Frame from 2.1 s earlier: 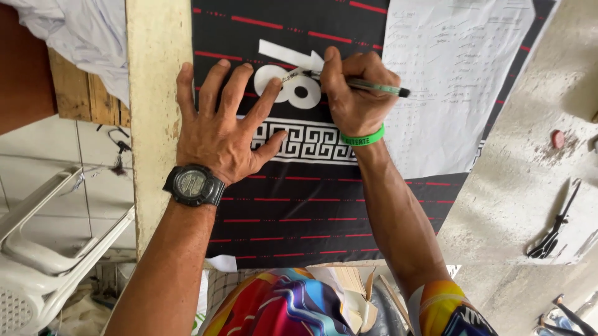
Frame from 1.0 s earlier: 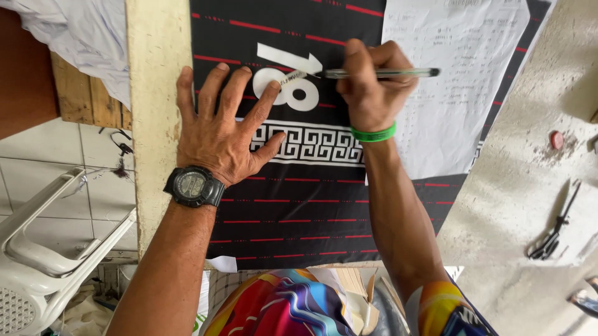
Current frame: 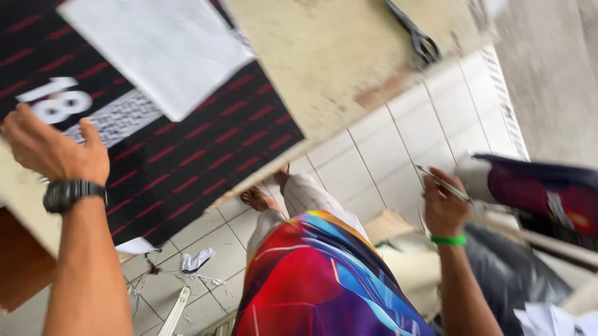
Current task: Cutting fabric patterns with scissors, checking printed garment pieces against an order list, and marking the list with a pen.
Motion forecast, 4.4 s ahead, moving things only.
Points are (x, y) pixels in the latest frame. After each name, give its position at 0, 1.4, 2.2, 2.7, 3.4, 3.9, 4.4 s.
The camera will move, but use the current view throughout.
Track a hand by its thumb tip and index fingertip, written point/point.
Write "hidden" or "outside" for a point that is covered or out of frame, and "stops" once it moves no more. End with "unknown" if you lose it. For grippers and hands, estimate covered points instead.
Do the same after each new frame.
ballpoint pen: (444, 184) (448, 127) hidden hidden hidden hidden hidden
wooden drawer: hidden (295, 189) (304, 180) (306, 163) stops
paper order list: (163, 42) (163, 42) (163, 42) (163, 42) (161, 36) (209, 43) (337, 28)
left hand: (98, 125)/(38, 104) (345, 217)/(337, 216) (343, 209)/(337, 220) (335, 193)/(329, 200) (149, 76)/(113, 75) (204, 89)/(181, 76) (274, 117)/(247, 100)
right hand: (426, 174)/(431, 169) (437, 147)/(438, 135) (375, 180)/(376, 176) (365, 152)/(365, 149) (303, 124)/(300, 119) (316, 105)/(321, 99) (362, 58)/(375, 54)

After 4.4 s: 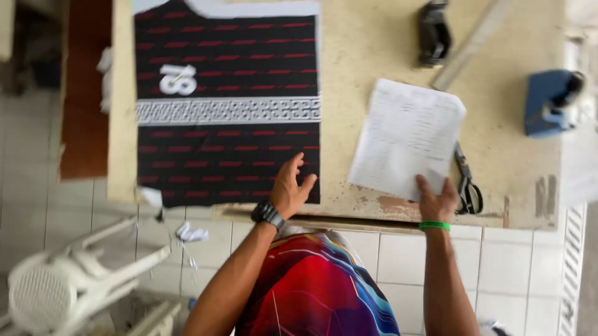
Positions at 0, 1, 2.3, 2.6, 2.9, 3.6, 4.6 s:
black printed fabric panel with number 18 and white back: (227, 107) (236, 109) (244, 121) (251, 127) (233, 135) (243, 157) (271, 158)
left hand: (310, 176)/(299, 152) (164, 190)/(157, 195) (158, 63)/(150, 43) (169, 64)/(161, 63) (146, 113)/(142, 114) (146, 159)/(133, 147) (255, 172)/(243, 166)
right hand: (413, 174)/(428, 179) (320, 196)/(326, 196) (312, 80)/(313, 60) (322, 83)/(322, 81) (322, 116)/(321, 115) (336, 180)/(336, 169) (308, 219)/(306, 213)

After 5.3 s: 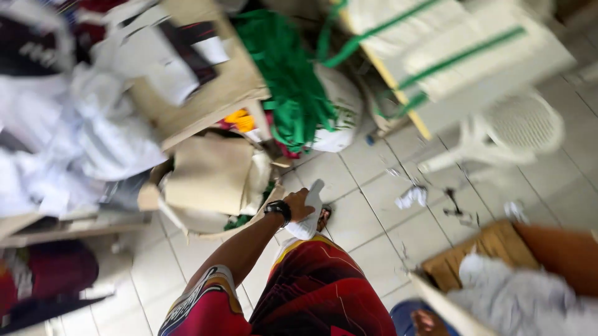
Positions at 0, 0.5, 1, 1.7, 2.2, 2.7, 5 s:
black printed fabric panel with number 18 and white back: (306, 213) (287, 224) (295, 241) (307, 210) (296, 224) (231, 192) hidden
white and black fabric piece marked L: (168, 58) (168, 58) (168, 58) (168, 58) (168, 58) (168, 58) outside
left hand: (314, 209)/(307, 194) (294, 216)/(279, 212) (296, 234)/(285, 227) (308, 204)/(299, 197) (294, 213)/(286, 211) (223, 175)/(213, 179) outside

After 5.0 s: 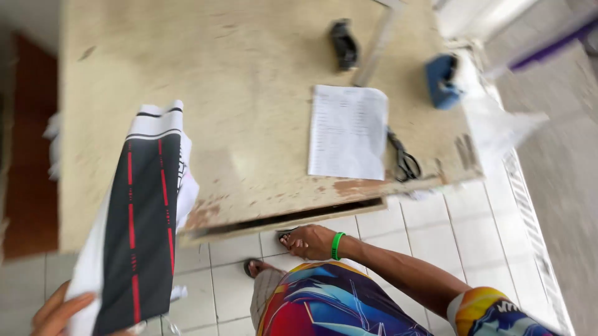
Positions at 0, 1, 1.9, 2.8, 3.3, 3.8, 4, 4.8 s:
paper order list: (349, 132) (349, 125) (420, 57) (403, 72) stops
white and black fabric piece marked L: (138, 224) (200, 155) stops
black tape dispenser: (343, 45) (343, 45) (343, 45) (412, 44) (406, 69) (416, 69) stops
left hand: (120, 294)/(108, 268) (320, 165)/(302, 147) (328, 168)/(315, 157) (326, 166)/(314, 159) (323, 167)/(312, 160) (321, 169)/(311, 160) (323, 169)/(312, 160) (326, 168)/(314, 160)
right hand: (290, 253)/(288, 248) (379, 131)/(393, 113) (402, 57)/(413, 36) (403, 58)/(428, 40) (396, 84)/(421, 66) (343, 95)/(344, 81) (314, 104)/(314, 91) (399, 108)/(402, 107)

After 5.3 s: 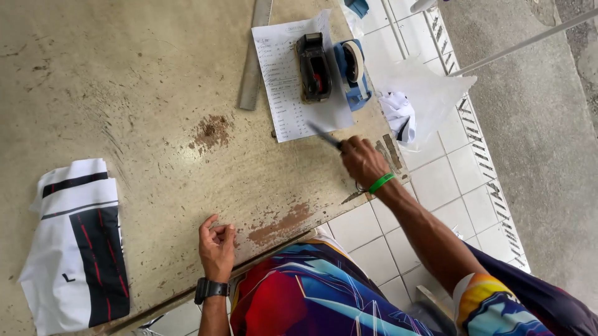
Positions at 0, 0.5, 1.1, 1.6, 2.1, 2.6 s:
black-handled scissors: (341, 147) (349, 159) stops
metal L-square ruler: (259, 23) (259, 23) (237, 10) (233, 66) (228, 82) (184, 106)
left hand: (231, 227)/(217, 216) (229, 223)/(216, 215) (229, 223)/(219, 217) (224, 222)/(218, 218) (186, 273)/(183, 259) (155, 292)/(155, 279)
right hand: (341, 150)/(342, 147) (260, 84)/(270, 52) (213, 57)/(241, 40) (222, 125)/(237, 102) (223, 168)/(241, 151) (184, 155)/(190, 147)

